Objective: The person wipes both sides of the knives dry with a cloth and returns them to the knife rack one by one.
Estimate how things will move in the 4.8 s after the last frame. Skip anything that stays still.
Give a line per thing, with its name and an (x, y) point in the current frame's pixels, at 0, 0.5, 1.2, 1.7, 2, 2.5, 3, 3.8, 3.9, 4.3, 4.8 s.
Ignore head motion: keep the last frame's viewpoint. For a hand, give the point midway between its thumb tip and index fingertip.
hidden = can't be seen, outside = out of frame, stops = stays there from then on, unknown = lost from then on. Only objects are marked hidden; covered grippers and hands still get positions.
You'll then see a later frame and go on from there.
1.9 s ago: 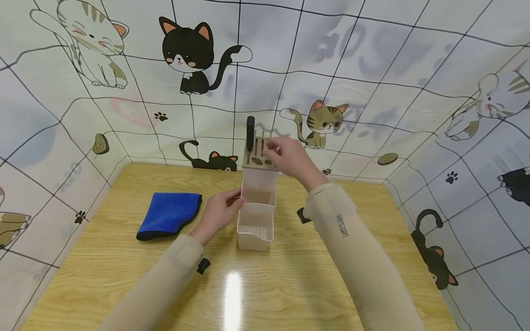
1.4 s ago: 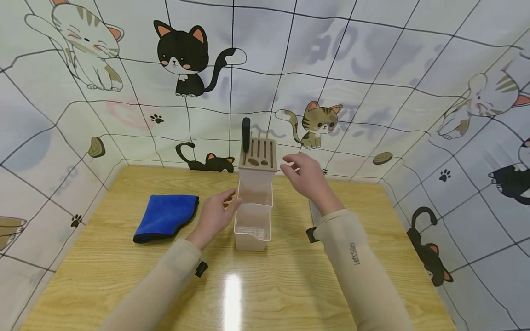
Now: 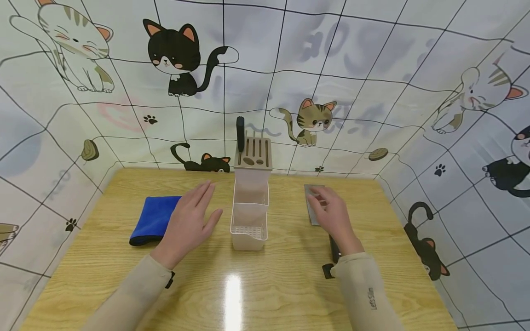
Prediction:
blue cloth with black trim: (158, 218) (158, 218) (158, 218) (165, 210) (165, 207) stops
cleaver with black handle: (317, 217) (317, 217) (317, 217) (320, 214) (320, 215) (319, 215) (317, 213) (307, 210) (307, 208) (304, 205) (299, 207)
left hand: (220, 198) (202, 204) (182, 211) (182, 216) (180, 220) stops
right hand: (312, 193) (327, 203) (335, 223) (336, 233) (337, 237) (338, 243) (332, 241) (324, 236) (323, 234) (326, 224) (312, 231)

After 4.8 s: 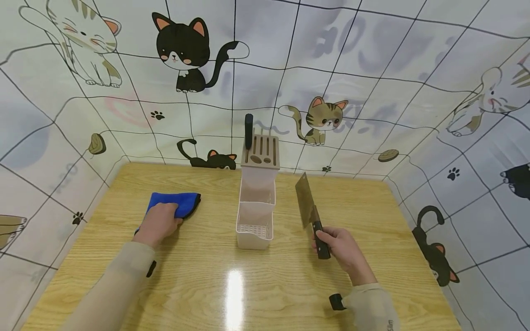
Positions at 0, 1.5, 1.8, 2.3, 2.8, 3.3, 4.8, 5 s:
blue cloth with black trim: (172, 204) (192, 188) (198, 184) (211, 173) (227, 166) (238, 166) (231, 164) (232, 163)
cleaver with black handle: (310, 211) (302, 185) (303, 185) (302, 185) (290, 184) (274, 187) (258, 192) (258, 193)
left hand: (182, 218) (191, 191) (197, 190) (211, 179) (225, 176) (234, 175) (246, 176) (247, 177)
right hand: (318, 232) (306, 211) (305, 212) (306, 215) (297, 220) (284, 227) (272, 236) (271, 235)

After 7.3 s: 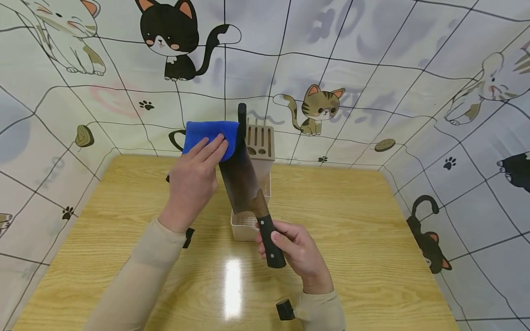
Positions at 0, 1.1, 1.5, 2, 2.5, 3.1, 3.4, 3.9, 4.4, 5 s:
blue cloth with black trim: (207, 138) (206, 132) (210, 139) (215, 143) (226, 151) (232, 161) (233, 163) (232, 165) (226, 160) (209, 140)
cleaver with black handle: (245, 186) (249, 177) (251, 174) (252, 171) (253, 173) (256, 172) (259, 170) (262, 168) (262, 170) (251, 175)
left hand: (222, 148) (220, 141) (227, 148) (232, 151) (242, 163) (248, 176) (249, 180) (248, 183) (242, 175) (225, 152)
right hand: (266, 233) (265, 225) (263, 219) (263, 217) (262, 211) (263, 210) (266, 211) (271, 210) (269, 213) (266, 221)

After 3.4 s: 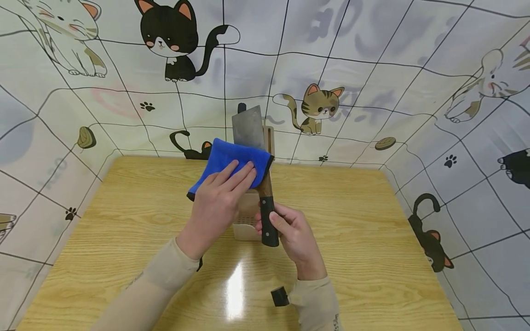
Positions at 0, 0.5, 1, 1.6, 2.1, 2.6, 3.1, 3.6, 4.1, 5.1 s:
blue cloth with black trim: (233, 163) (232, 165) (226, 160) (209, 140) (217, 154) (228, 162) (222, 157) (231, 160) (233, 167) (246, 171)
cleaver with black handle: (258, 169) (262, 168) (261, 169) (251, 174) (258, 169) (263, 168) (259, 171) (259, 170) (259, 169) (271, 165)
left hand: (249, 179) (248, 182) (242, 174) (225, 151) (232, 166) (242, 178) (236, 167) (248, 175) (248, 184) (260, 187)

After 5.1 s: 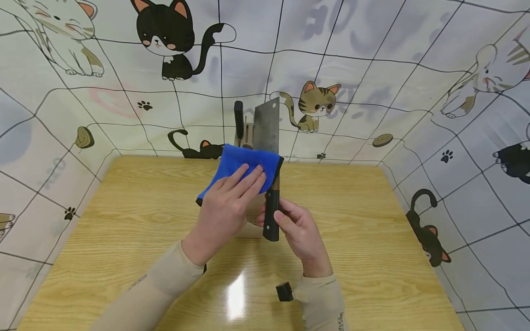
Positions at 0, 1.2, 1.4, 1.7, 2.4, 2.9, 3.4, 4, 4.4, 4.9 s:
blue cloth with black trim: (243, 168) (247, 170) (249, 173) (251, 179) (249, 188) (249, 193) (248, 189) (241, 178) (237, 170) (227, 159)
cleaver with black handle: (268, 162) (272, 161) (274, 160) (278, 157) (284, 149) (291, 144) (287, 145) (270, 154) (263, 156) (255, 165)
left hand: (258, 184) (265, 185) (268, 188) (269, 196) (264, 205) (265, 210) (262, 205) (254, 192) (248, 184) (238, 173)
right hand: (272, 205) (275, 203) (276, 200) (278, 196) (281, 188) (288, 183) (284, 185) (268, 199) (265, 208) (261, 218)

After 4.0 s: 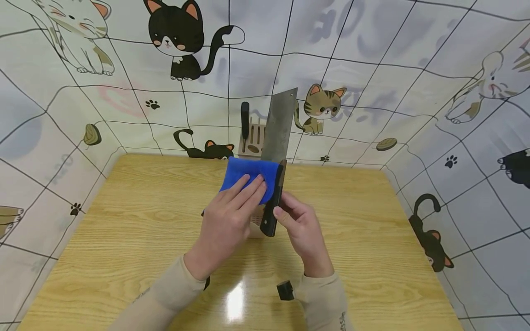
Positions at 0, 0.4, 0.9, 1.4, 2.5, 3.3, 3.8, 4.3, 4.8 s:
blue cloth with black trim: (248, 177) (244, 170) (234, 159) (223, 150) (212, 138) (229, 159) (236, 165) (230, 159) (198, 149)
cleaver with black handle: (276, 154) (269, 157) (261, 165) (250, 176) (247, 175) (262, 162) (266, 156) (260, 170) (253, 161)
left hand: (260, 192) (254, 184) (245, 173) (235, 162) (225, 149) (241, 172) (246, 180) (231, 173) (200, 161)
right hand: (274, 199) (271, 208) (266, 218) (260, 226) (259, 227) (266, 209) (268, 205) stops

